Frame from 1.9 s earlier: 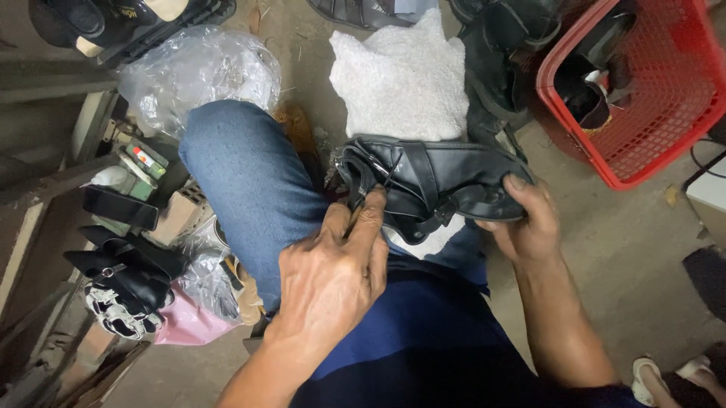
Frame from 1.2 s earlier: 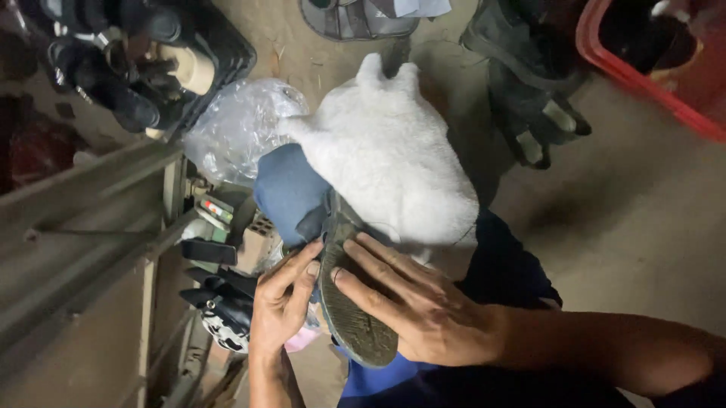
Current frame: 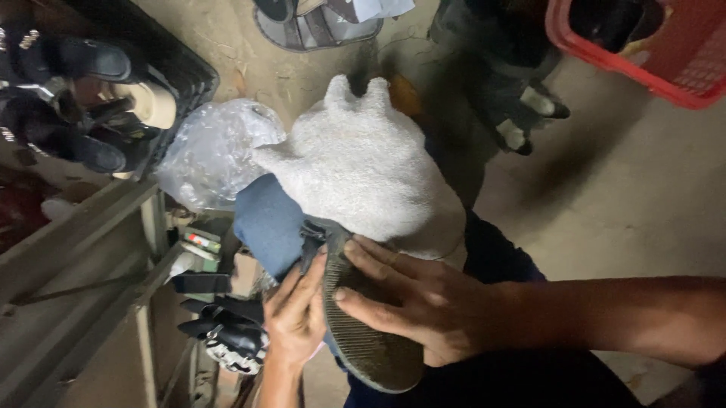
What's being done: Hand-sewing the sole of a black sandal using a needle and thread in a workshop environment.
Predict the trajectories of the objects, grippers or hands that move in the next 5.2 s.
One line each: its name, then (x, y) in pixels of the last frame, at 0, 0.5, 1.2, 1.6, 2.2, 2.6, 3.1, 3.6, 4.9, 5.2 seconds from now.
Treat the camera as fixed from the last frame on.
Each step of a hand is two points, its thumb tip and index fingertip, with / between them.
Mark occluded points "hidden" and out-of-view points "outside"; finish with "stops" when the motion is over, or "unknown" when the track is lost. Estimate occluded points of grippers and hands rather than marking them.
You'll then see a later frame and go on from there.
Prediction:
black sandal: (361, 308) (354, 311) (346, 314) (347, 298) (346, 294) (341, 292) (332, 315) (344, 304) (340, 304) (330, 305)
sewing awl needle: hidden hidden hidden hidden hidden hidden (289, 278) (311, 249) (320, 256) (299, 259)
black thread: hidden (438, 245) (438, 245) (438, 245) (438, 245) (438, 245) (438, 245) hidden (340, 241) (357, 227)
right hand: (427, 386)/(344, 300) (382, 330)/(332, 263) (356, 364)/(338, 277) (357, 325)/(336, 267) (346, 324)/(336, 260) (356, 305)/(335, 260) (349, 357)/(315, 295) (372, 304)/(323, 283) (344, 258)/(332, 246) (361, 237)/(336, 214)

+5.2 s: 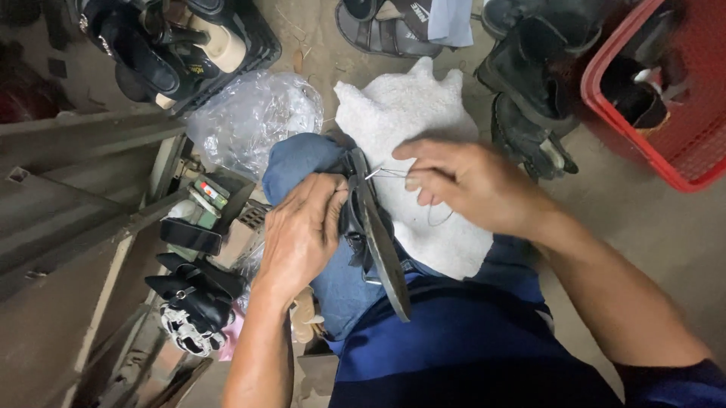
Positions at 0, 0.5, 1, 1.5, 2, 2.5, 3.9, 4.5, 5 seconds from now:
black sandal: (372, 232) (379, 230) (372, 234) (379, 231) (376, 231) (366, 233) (405, 213) (409, 208) (400, 202)
sewing awl needle: (357, 181) (360, 183) (343, 194) (343, 197) (330, 206) (307, 225) (337, 234) (365, 232) (340, 240)
black thread: (408, 178) (409, 177) (390, 176) (364, 194) (343, 209) (326, 221) (359, 227) stops
left hand: (343, 191)/(338, 198) (350, 193)/(353, 188) (355, 209)/(338, 190) (364, 208)/(334, 163) (356, 208)/(311, 169) (333, 232)/(283, 209) (341, 235)/(342, 232) (362, 212)/(369, 205) (352, 235)/(357, 238)
right hand: (417, 179)/(396, 159) (417, 171)/(410, 184) (402, 168)/(394, 182) (396, 184)/(388, 198) (387, 181)/(380, 198) (392, 181)/(383, 184) (446, 249)/(446, 235) (457, 235)/(471, 248) (441, 221)/(467, 244)

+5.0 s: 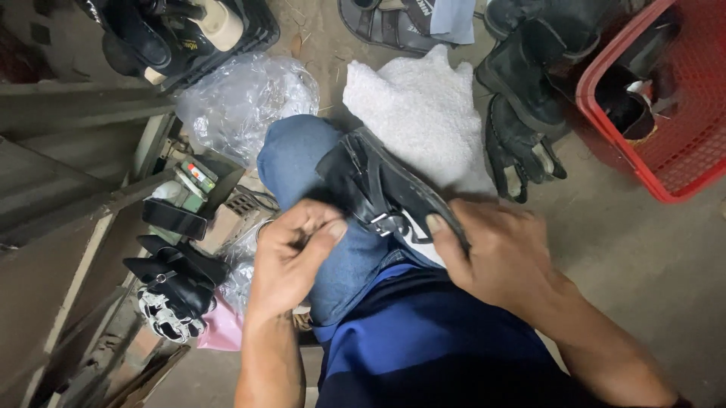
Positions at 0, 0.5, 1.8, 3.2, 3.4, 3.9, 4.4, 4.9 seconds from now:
black sandal: (391, 193) (388, 201) (400, 213) (399, 202) (383, 203) (378, 199) (383, 193) (383, 191)
sewing awl needle: (329, 227) (283, 251) (343, 195) (366, 190) (362, 193) (355, 186) hidden hidden
black thread: (352, 218) (415, 161) (421, 158) stops
left hand: (342, 223)/(346, 226) (300, 239)/(275, 269) (321, 234)/(339, 199) (347, 223)/(361, 195) (337, 228)/(355, 198) (339, 207)/(353, 185) (346, 207)/(360, 182) (349, 200)/(367, 176)
right hand: (432, 213)/(456, 238) (629, 111)/(608, 144) (443, 247)/(434, 204) (445, 231)/(428, 184) (407, 265)/(403, 197) (373, 287)/(386, 191) (397, 250)/(389, 193) (401, 238)/(390, 188)

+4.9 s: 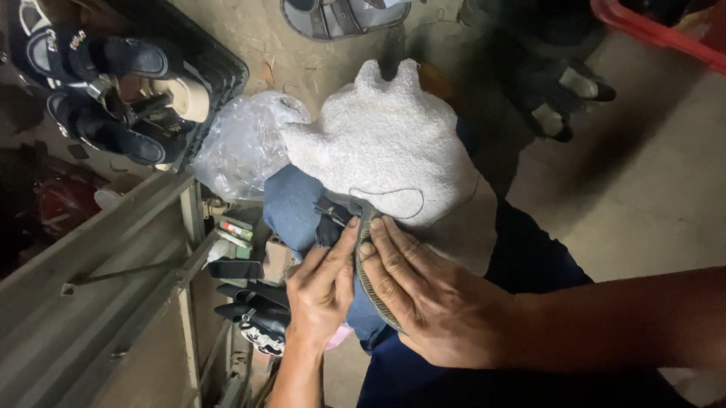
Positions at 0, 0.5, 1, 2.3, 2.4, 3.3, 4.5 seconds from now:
black sandal: (361, 258) (360, 260) (343, 268) (368, 287) (371, 284) (366, 287) (362, 281)
sewing awl needle: hidden hidden (326, 246) (337, 250) (340, 250) (300, 296) (344, 285)
black thread: (399, 192) (399, 192) (399, 192) (350, 233) (353, 229) (322, 275) (351, 319)
left hand: (344, 254)/(351, 231) (354, 247)/(354, 221) (334, 252)/(319, 248) (334, 258)/(330, 268) (336, 260)/(331, 268) (309, 299)/(293, 316) (335, 283)/(338, 271)
right hand: (394, 300)/(364, 256) (388, 305)/(361, 255) (371, 333)/(342, 268) (376, 243)/(352, 230) (387, 241)/(356, 224) (394, 262)/(382, 267) (385, 354)/(365, 282)

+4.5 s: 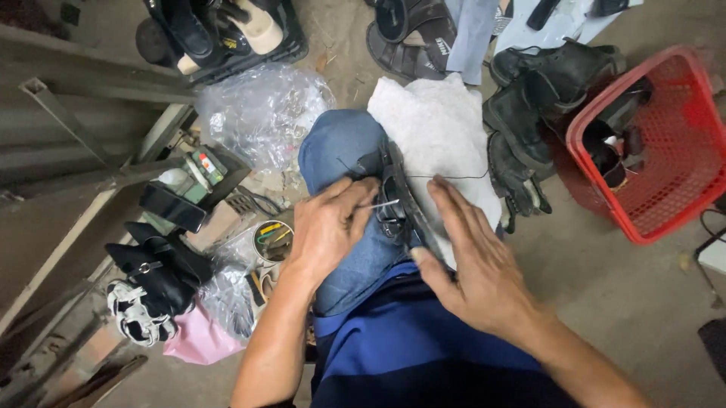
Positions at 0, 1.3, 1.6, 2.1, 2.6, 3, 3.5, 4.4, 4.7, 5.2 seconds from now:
black sandal: (399, 204) (421, 200) (424, 199) (421, 197) (412, 196) (412, 196) (421, 202) (408, 197) stops
sewing awl needle: (377, 205) (397, 215) (401, 211) (401, 214) (385, 229) (399, 229) (400, 232) (357, 195) (371, 203) (402, 205)
black thread: (448, 177) (448, 177) (448, 177) (448, 177) (448, 177) (448, 177) (448, 177) (429, 185) (457, 168) (458, 172)
left hand: (370, 200)/(377, 191) (397, 211)/(392, 179) (385, 213)/(396, 198) (409, 215)/(425, 211) (388, 228)/(394, 224) (418, 234)/(421, 236) (403, 228)/(417, 225) (362, 200)/(367, 186) (369, 205)/(381, 202) (390, 229)/(409, 195)
right hand: (415, 254)/(428, 185) (457, 229)/(434, 202) (467, 225)/(437, 200) (450, 212)/(431, 199) (439, 262)/(432, 236) (416, 310)/(413, 271) (467, 268)/(476, 217) (449, 188)/(444, 202) (569, 155)/(584, 190) (557, 125)/(557, 148)

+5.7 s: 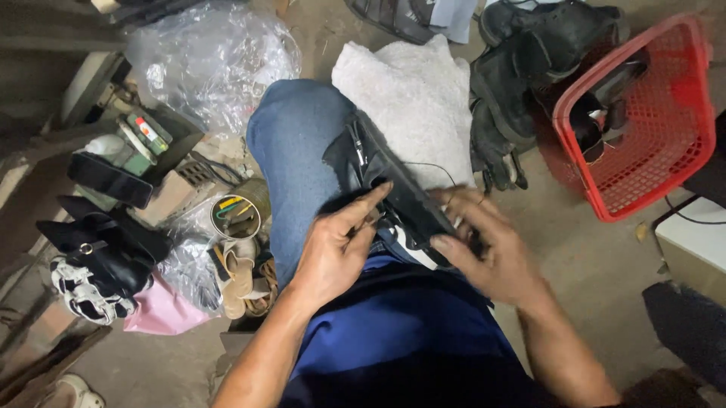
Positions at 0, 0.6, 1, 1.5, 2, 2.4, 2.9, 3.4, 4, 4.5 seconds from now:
black sandal: (395, 190) (411, 179) (419, 176) (420, 171) (385, 179) (382, 177) (385, 178) (376, 183) (358, 216) (374, 207)
sewing awl needle: (383, 193) (395, 195) (392, 182) (397, 179) (363, 173) (368, 163) (372, 160) (372, 159) (354, 171) (360, 167)
black thread: (431, 167) (431, 167) (431, 167) (431, 167) (431, 167) (431, 167) (431, 167) (431, 167) (401, 164) (375, 162)
left hand: (372, 222)/(392, 185) (372, 247)/(378, 207) (372, 220)/(385, 183) (380, 217)/(391, 180) (337, 206)/(356, 180) (345, 187)/(363, 166) (346, 185)/(369, 162) (341, 182)/(359, 160) (326, 183)/(336, 179) (356, 178)/(343, 182)
right hand: (434, 236)/(444, 210) (473, 191)/(463, 182) (484, 178)/(469, 176) (481, 181)/(468, 177) (397, 244)/(398, 174) (384, 243)/(399, 169) (399, 221)/(397, 173) (381, 248)/(389, 177) (409, 176)/(408, 165) (396, 167)/(392, 153)

